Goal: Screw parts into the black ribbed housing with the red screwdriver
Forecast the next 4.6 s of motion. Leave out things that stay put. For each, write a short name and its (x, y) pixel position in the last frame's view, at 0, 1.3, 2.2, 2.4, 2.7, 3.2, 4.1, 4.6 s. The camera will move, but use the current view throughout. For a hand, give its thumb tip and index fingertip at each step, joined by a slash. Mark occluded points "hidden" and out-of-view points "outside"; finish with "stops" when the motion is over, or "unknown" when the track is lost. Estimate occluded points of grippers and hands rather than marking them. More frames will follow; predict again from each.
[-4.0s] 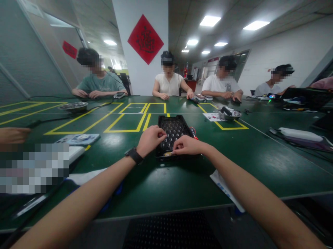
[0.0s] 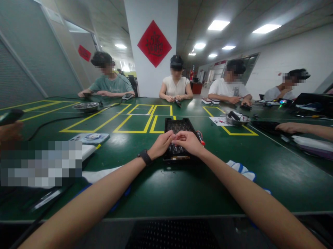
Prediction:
red and black screwdriver: (202, 141) (202, 141) (202, 141) (202, 137) (212, 120) (188, 122) stops
left hand: (175, 135)/(172, 142) (170, 137)/(165, 142) (169, 138)/(165, 142) (168, 138)/(166, 140) (166, 139)/(168, 140) (179, 143)/(176, 144) (176, 150)/(177, 147) (177, 146)/(179, 147)
right hand: (173, 142)/(175, 140) (173, 156)/(171, 157) (200, 142)/(204, 145) (199, 138)/(204, 143) (210, 120)/(207, 125) (189, 125)/(184, 126) (185, 130)/(180, 130) (186, 129)/(183, 129)

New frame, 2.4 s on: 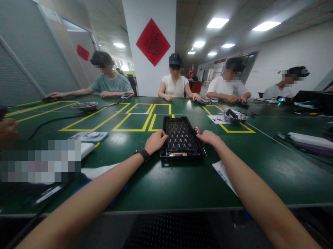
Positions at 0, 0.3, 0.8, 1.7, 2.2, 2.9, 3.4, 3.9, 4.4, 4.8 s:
red and black screwdriver: (199, 135) (208, 118) (184, 119) stops
left hand: (165, 136)/(164, 138) (164, 137)/(166, 138) (175, 140)/(173, 142) (173, 147)/(174, 144) (174, 143)/(176, 144) (174, 147)/(176, 145) (174, 145)/(176, 144) (174, 148)/(176, 146) (177, 146)/(172, 144) (177, 146)/(172, 144)
right hand: (196, 135)/(201, 141) (206, 117)/(205, 123) (185, 122)/(181, 123) (181, 127)/(177, 127) (183, 126)/(180, 126) (182, 126)/(177, 126) (183, 126)/(178, 125) (182, 126)/(177, 125) (187, 124)/(181, 124) (184, 125)/(180, 125)

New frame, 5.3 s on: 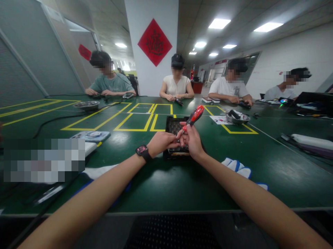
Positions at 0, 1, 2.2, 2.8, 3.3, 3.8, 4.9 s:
red and black screwdriver: (191, 122) (189, 120) (189, 121) (190, 120) (197, 117) (199, 120) (201, 119)
left hand: (180, 146)/(174, 145) (177, 148)/(177, 144) (179, 148)/(178, 144) (178, 144)/(178, 143) (177, 135)/(178, 135) stops
right hand: (189, 125)/(182, 124) (184, 127)/(179, 125) (189, 125)/(182, 125) (186, 124)/(182, 123) (192, 121)/(191, 122) (198, 118)/(195, 121) (201, 118)/(197, 119)

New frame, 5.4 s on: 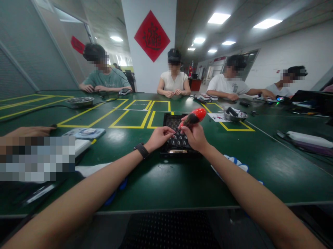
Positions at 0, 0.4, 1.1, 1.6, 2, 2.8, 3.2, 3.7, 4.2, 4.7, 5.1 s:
red and black screwdriver: (190, 120) (190, 122) (199, 114) (197, 114) (198, 115) (198, 122) (198, 115) stops
left hand: (174, 134)/(175, 134) (174, 132)/(176, 133) (177, 131)/(181, 142) (176, 131)/(182, 144) (176, 131)/(182, 145) (164, 133)/(167, 130) (168, 130)/(168, 129) (187, 141)/(184, 140) (185, 142)/(182, 141) stops
right hand: (182, 127)/(181, 121) (183, 129)/(181, 123) (195, 117)/(192, 118) (193, 118)/(190, 119) (194, 117)/(191, 118) (197, 119)/(196, 120) (195, 117)/(195, 117) (191, 118)/(193, 114) (193, 117)/(190, 116) (192, 118)/(186, 119) (193, 118)/(189, 117)

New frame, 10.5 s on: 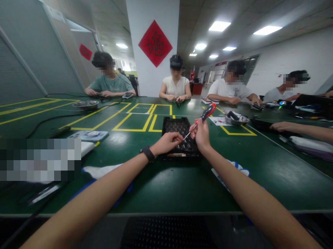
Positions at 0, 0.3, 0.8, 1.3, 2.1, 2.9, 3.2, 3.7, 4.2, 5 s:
red and black screwdriver: (200, 120) (201, 120) (201, 119) (198, 118) (198, 117) (193, 117) (194, 118) (195, 118) (197, 118) (192, 116)
left hand: (181, 142)/(184, 141) (183, 144)/(183, 141) (181, 139)/(182, 140) (181, 139)/(181, 142) (179, 132)/(181, 142) (180, 132)/(182, 148) (181, 132)/(182, 149) (183, 136)/(181, 144) (185, 144)/(185, 146) (186, 147)/(182, 147)
right hand: (202, 119)/(197, 121) (201, 120)/(198, 122) (200, 121)/(197, 121) (194, 124)/(191, 121) (196, 122)/(191, 122) (193, 123)/(188, 124) (193, 122)/(189, 124) (194, 122)/(189, 124) (191, 122)/(188, 122) (189, 123)/(185, 123)

